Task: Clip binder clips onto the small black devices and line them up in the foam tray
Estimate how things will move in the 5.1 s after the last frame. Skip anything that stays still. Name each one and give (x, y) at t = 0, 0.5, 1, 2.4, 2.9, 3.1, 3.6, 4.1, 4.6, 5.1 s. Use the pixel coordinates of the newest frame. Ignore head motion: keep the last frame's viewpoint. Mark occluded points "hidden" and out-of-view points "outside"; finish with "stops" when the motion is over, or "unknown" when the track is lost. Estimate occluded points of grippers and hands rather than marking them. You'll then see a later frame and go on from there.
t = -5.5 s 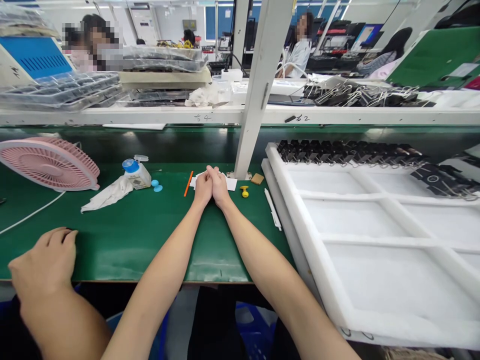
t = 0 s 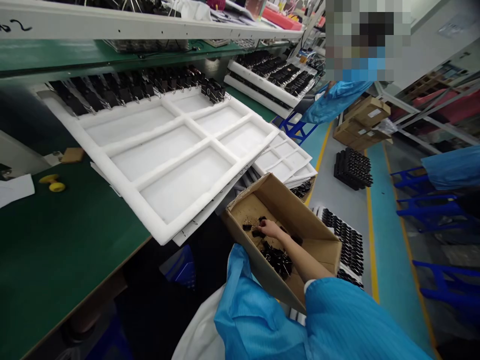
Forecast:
small black device: hidden hidden outside outside outside outside (21, 354) outside outside outside
black binder clip: (263, 221) (250, 224) (214, 233) (65, 345) (46, 355) (37, 359) outside outside outside outside
black binder clip: hidden hidden hidden hidden hidden (270, 238) (219, 280) (88, 348) outside outside

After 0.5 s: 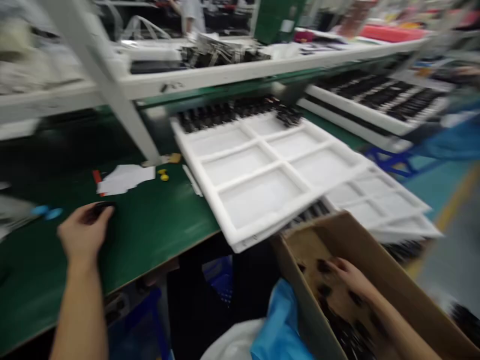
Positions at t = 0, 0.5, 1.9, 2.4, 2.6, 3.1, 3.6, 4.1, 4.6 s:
small black device: hidden (143, 228) (143, 281) (147, 277) (148, 276) (152, 272) (121, 312) (145, 313) (147, 315)
black binder clip: (307, 260) (275, 251) (158, 284) (150, 283) (147, 283) (138, 282) (101, 324) (125, 323) (126, 325)
black binder clip: hidden hidden hidden hidden (332, 291) (267, 303) (169, 295) (163, 303) (164, 306)

